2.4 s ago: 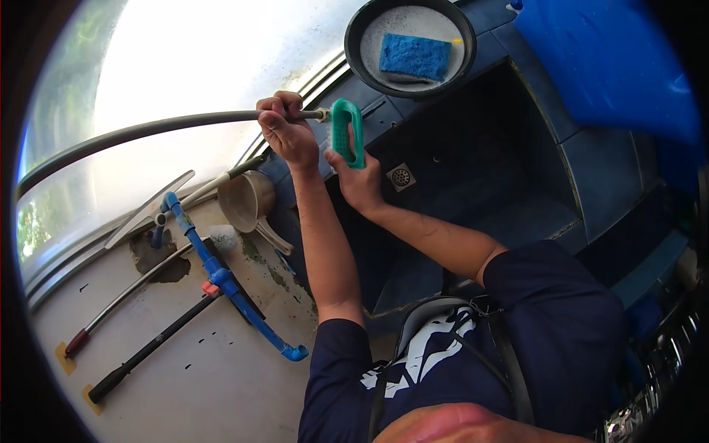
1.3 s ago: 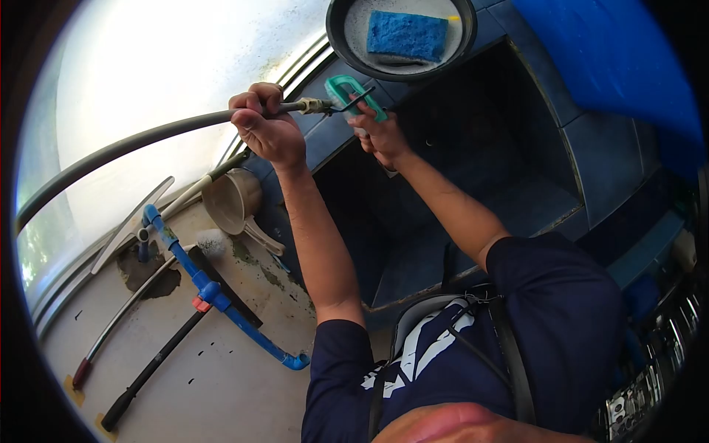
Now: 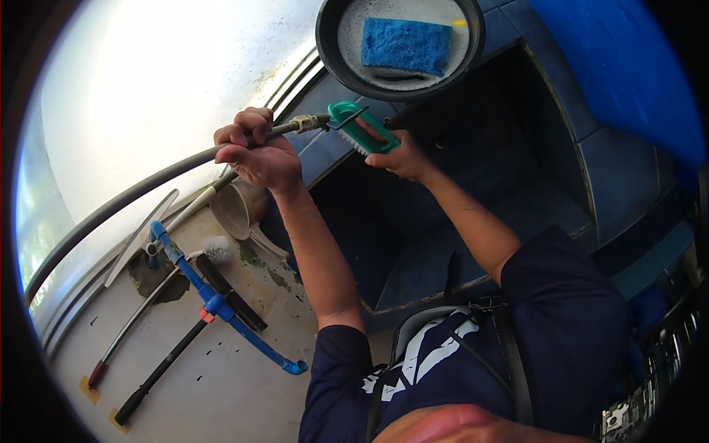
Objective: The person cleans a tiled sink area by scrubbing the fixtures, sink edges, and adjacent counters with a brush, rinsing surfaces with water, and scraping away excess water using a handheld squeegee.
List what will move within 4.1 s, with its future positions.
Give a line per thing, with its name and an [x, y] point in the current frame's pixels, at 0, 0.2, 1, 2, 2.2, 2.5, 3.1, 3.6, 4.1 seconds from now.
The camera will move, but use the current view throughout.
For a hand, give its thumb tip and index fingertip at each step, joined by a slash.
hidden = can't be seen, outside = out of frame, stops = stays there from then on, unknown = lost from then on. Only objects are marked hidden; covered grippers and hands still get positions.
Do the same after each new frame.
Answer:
green scrub brush: [362, 127] [336, 104] [322, 107] [345, 111] [352, 122] [352, 123] [371, 132] [360, 119] [335, 142]
right hand: [362, 155]/[353, 122] [352, 144]/[338, 113] [353, 133]/[330, 116] [345, 139]/[346, 110] [346, 154]/[350, 124] [336, 153]/[345, 150] [361, 154]/[365, 142] [354, 143]/[355, 130] [350, 165]/[336, 129]

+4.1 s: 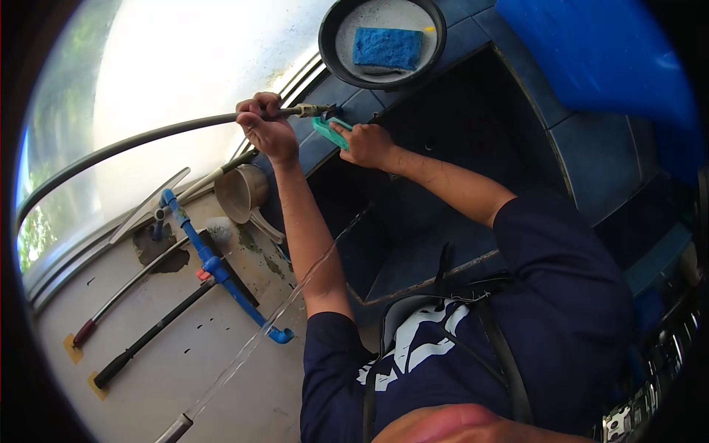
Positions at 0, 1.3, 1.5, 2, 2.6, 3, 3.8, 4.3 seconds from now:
green scrub brush: [331, 132] [440, 187] [437, 188] [439, 177] [447, 169] [446, 169] [316, 127] [298, 123]
beige plastic water dipper: [243, 195] [261, 204] [272, 186] [234, 157] [246, 161] [278, 168] [247, 209] [244, 204]
left hand: [236, 121]/[258, 112] [295, 226]/[297, 228] [307, 227]/[308, 232] [266, 213]/[264, 226] [271, 207]/[273, 219] [298, 216]/[291, 227] [270, 224]/[277, 227] [267, 225]/[272, 228]
right hand: [343, 152]/[332, 121] [454, 202]/[446, 169] [452, 203]/[443, 171] [456, 192]/[447, 160] [460, 184]/[455, 154] [459, 183]/[454, 155] [327, 145]/[319, 118] [285, 165]/[289, 143]

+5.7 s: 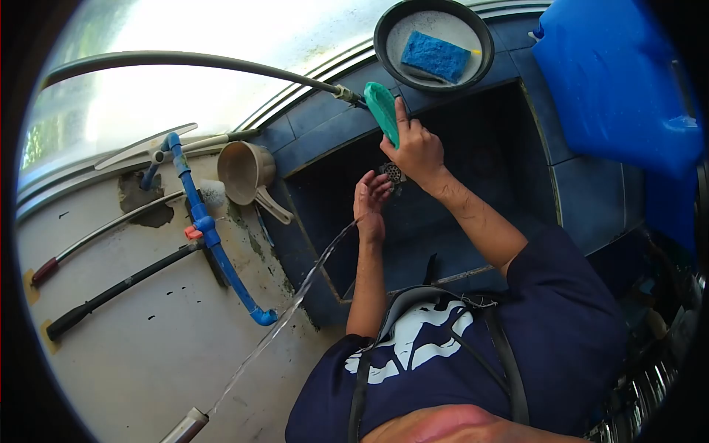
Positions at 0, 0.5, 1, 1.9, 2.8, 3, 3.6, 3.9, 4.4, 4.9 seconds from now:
green scrub brush: [383, 113] [377, 102] [357, 105] [320, 118] [336, 114] [341, 116] [342, 114] [347, 114] [337, 98] [353, 116]
left hand: [360, 184]/[372, 171] [353, 178]/[356, 168] [334, 144]/[342, 127] [330, 118]/[317, 112] [350, 101]/[320, 102] [359, 112]/[330, 110] [343, 109]/[343, 110] [350, 108]/[347, 113] [346, 97]/[345, 98] [364, 120]/[359, 122]
right hand: [385, 138]/[397, 99] [370, 125]/[402, 88] [352, 122]/[357, 121] [368, 134]/[360, 106] [362, 107]/[345, 75] [361, 101]/[343, 71] [371, 107]/[344, 77] [375, 112]/[344, 78] [380, 112]/[343, 79] [370, 112]/[340, 78]

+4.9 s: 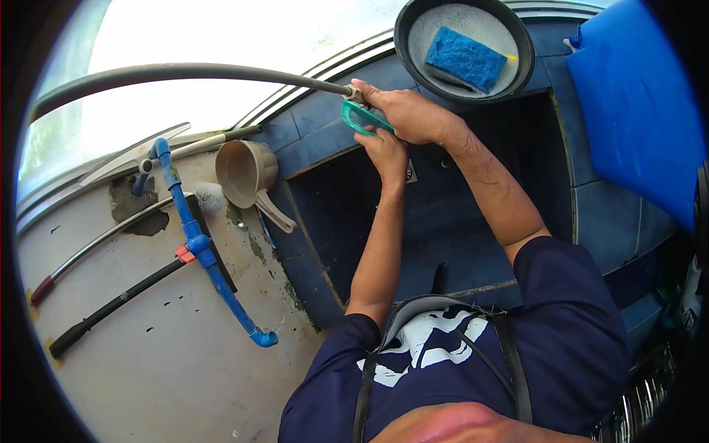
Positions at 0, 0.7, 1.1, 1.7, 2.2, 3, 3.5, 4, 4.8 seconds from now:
green scrub brush: [366, 117] [357, 119] [379, 145] [393, 151] [382, 119] [410, 93] [444, 184] [443, 175] [405, 154]
beige plastic water dipper: [247, 174] [247, 174] [247, 174] [247, 174] [247, 174] [247, 174] [245, 171] [289, 150] [303, 129]
left hand: [377, 123]/[372, 124] [372, 121]/[372, 126] [395, 145]/[387, 150] [409, 164]/[393, 168] [406, 177]/[398, 150] [295, 194]/[277, 196] [273, 189]/[277, 199] [311, 199]/[312, 213] [338, 197]/[319, 190]
right hand: [386, 117]/[352, 77] [384, 120]/[356, 75] [392, 116]/[354, 76] [400, 122]/[372, 94] [378, 143]/[402, 104] [403, 109]/[427, 88] [450, 197]/[459, 187] [446, 190]/[457, 175] [408, 163]/[425, 151]

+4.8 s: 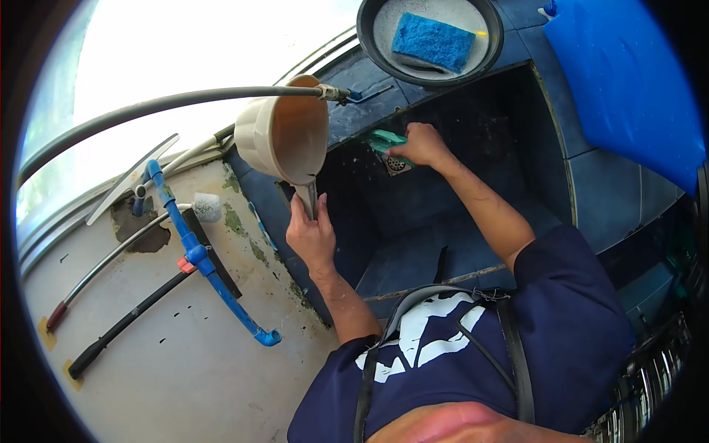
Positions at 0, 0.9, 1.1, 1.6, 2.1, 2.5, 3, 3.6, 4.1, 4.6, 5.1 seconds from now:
green scrub brush: [389, 144] [432, 180] [416, 192] [368, 252] [362, 247] [345, 253] [342, 263] [364, 243] [361, 265] [325, 283] [243, 209]
beige plastic water dipper: [284, 133] [243, 186] [240, 189] [240, 189] [240, 189] [240, 189] [240, 189] [240, 189] [237, 205] [343, 267] [380, 250]
left hand: [324, 194]/[305, 189] [254, 214]/[266, 214] [292, 240]/[272, 250] [342, 242]/[345, 233] [355, 238]/[342, 231] [355, 243]/[346, 235] [357, 250]/[350, 234] [385, 249]/[377, 235] [370, 264]/[361, 252] [332, 274]/[319, 263] [250, 207]/[240, 204]
right hand: [392, 152]/[409, 138] [435, 179]/[441, 177] [420, 191]/[426, 188] [288, 267]/[272, 230] [191, 292]/[197, 276] [350, 246]/[350, 232] [342, 263]/[342, 254] [258, 197]/[273, 192] [259, 220]/[271, 225] [398, 280]/[409, 278] [425, 266]/[437, 266]

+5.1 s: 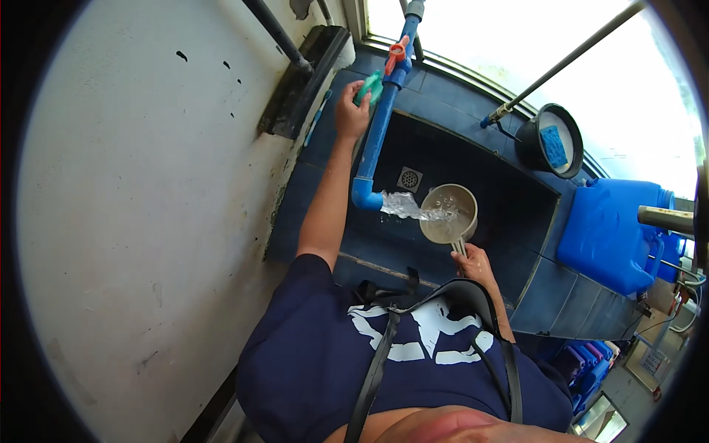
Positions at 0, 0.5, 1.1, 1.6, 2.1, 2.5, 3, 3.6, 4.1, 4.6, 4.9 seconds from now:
green scrub brush: [370, 89] [348, 80] stops
beige plastic water dipper: [449, 215] [453, 210] [468, 173] [477, 173] [453, 132] [463, 144] [390, 72] [445, 105] stops
left hand: [371, 94]/[363, 82] [399, 173]/[388, 157] [411, 196]/[408, 185] [381, 245]/[377, 234] [356, 138]/[337, 119] [425, 204]/[426, 189] [438, 217]/[442, 214] [439, 211]/[441, 208] [403, 254]/[400, 244] [405, 259]/[397, 243] [405, 259]/[395, 247]
right hand: [453, 252]/[458, 258] [451, 242]/[461, 249] [458, 230]/[472, 212] [470, 231]/[479, 214] [465, 184]/[473, 171] [473, 200]/[483, 186] [422, 107]/[425, 101] [430, 156]/[435, 134] [388, 57]/[395, 60] [467, 306]/[498, 300] [465, 304]/[497, 299]

